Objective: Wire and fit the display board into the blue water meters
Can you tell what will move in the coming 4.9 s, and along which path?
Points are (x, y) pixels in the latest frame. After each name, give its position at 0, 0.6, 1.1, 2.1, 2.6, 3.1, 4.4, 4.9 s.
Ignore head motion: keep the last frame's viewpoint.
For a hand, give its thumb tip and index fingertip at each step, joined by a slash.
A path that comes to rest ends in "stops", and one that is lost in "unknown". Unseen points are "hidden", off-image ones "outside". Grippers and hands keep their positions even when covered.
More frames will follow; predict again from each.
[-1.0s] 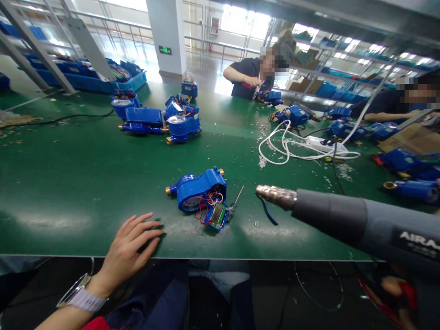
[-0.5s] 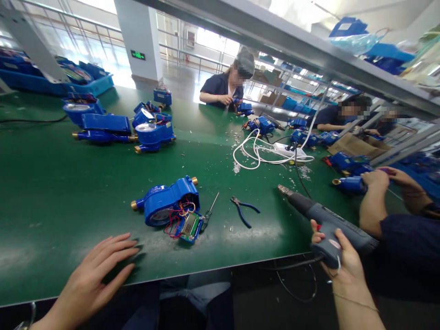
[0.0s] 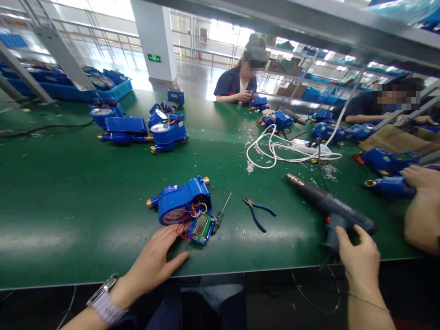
dark heat gun with metal nozzle and red switch: (335, 213) (259, 173) stops
thin screwdriver with dark green handle: (221, 214) (228, 222) (229, 223) (207, 224) (209, 222) (204, 229) (223, 236) (210, 238)
green display board in blue holder: (201, 228) (201, 228) (194, 223) (189, 228) (192, 226) (189, 230) stops
left hand: (185, 252)/(186, 229) (178, 241)/(179, 216) (187, 242)/(189, 214) (183, 254)/(197, 210) (185, 251)/(199, 221) (183, 252)/(196, 233) (179, 255)/(198, 212) (181, 251)/(198, 213)
right hand: (335, 224)/(342, 221) (223, 221)/(225, 222) (226, 231)/(226, 223) (196, 233)/(206, 219) (200, 234)/(208, 221) (200, 236)/(204, 224) (216, 240)/(217, 231) (184, 250)/(202, 241)

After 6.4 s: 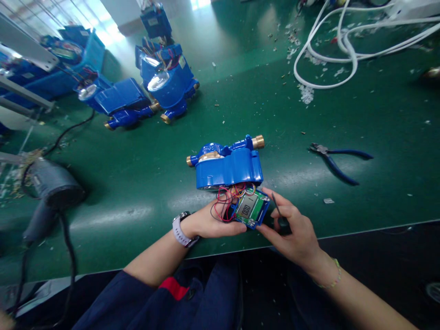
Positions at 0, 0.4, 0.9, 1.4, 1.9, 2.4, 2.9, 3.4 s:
thin screwdriver with dark green handle: (279, 214) (279, 218) (278, 218) (278, 218) (280, 217) (281, 216) (279, 219) (287, 235)
green display board in blue holder: (252, 208) (252, 208) (252, 208) (251, 207) (252, 208) (251, 209) (249, 213) (248, 218)
left hand: (248, 232)/(260, 193) (247, 225)/(261, 193) (250, 222)/(261, 192) (247, 212)/(258, 190) (244, 224)/(259, 198) (251, 235)/(262, 202) (252, 238)/(260, 189) (250, 241)/(260, 195)
right hand: (259, 221)/(272, 219) (258, 222)/(270, 221) (259, 222)/(271, 224) (259, 223)/(269, 221) (260, 221)/(272, 220) (261, 223)/(272, 220) (260, 228)/(270, 220) (297, 250)/(285, 233)

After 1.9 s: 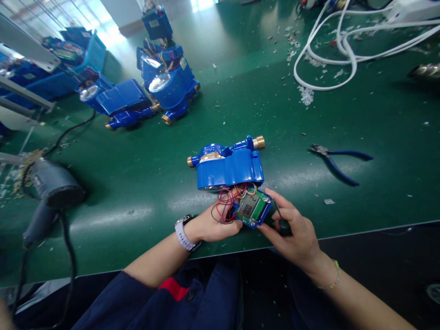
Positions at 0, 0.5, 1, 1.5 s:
thin screwdriver with dark green handle: (280, 217) (282, 217) (280, 220) (288, 236)
green display board in blue holder: (253, 208) (252, 209) (250, 213) (249, 219)
left hand: (245, 225)/(260, 199) (253, 235)/(263, 203) (253, 238)/(261, 189) (251, 242)/(261, 196)
right hand: (261, 222)/(273, 221) (262, 223)/(273, 221) (261, 228)/(271, 220) (299, 250)/(286, 234)

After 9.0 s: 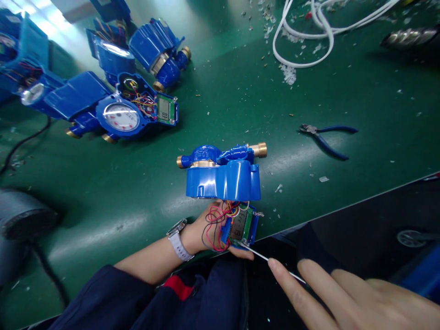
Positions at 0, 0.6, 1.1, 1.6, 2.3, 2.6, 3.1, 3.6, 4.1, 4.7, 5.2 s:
thin screwdriver with dark green handle: hidden hidden hidden hidden (280, 269) (265, 260) (297, 238) (288, 234) (369, 151) (217, 91) (288, 56)
blue water meter with brass fittings: (223, 174) (223, 174) (223, 174) (223, 174) (223, 174) (223, 174) (223, 174) (223, 174) (232, 180) stops
green display board in blue holder: (242, 225) (243, 227) (243, 227) (243, 227) (242, 227) (242, 227) (247, 228) (262, 222) (316, 172) (229, 135) (219, 151)

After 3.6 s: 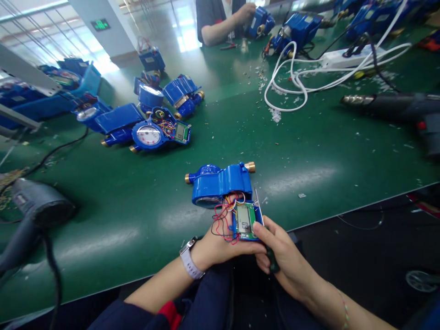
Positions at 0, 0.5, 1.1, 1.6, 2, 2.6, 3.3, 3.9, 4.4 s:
thin screwdriver with dark green handle: (265, 229) (302, 166) (218, 128) (255, 115) (243, 158) (239, 159) (236, 159) (229, 160) (221, 157)
green display board in blue holder: (247, 221) (276, 178) (222, 151) (217, 162) (210, 165) (211, 167) (211, 170) (214, 172) (213, 168)
left hand: (267, 249)/(259, 222) (208, 193)/(217, 207) (219, 166)/(234, 112) (214, 154)/(224, 139) (199, 156)/(213, 137) (219, 191)/(220, 143) (217, 193)/(217, 146) (222, 198)/(219, 151) (222, 193)/(218, 145)
right hand: (252, 221)/(256, 230) (274, 194)/(296, 184) (230, 165)/(229, 139) (248, 117)/(236, 112) (272, 171)/(244, 161) (279, 169)/(242, 161) (261, 164)/(238, 161) (264, 167)/(232, 159) (251, 167)/(222, 157)

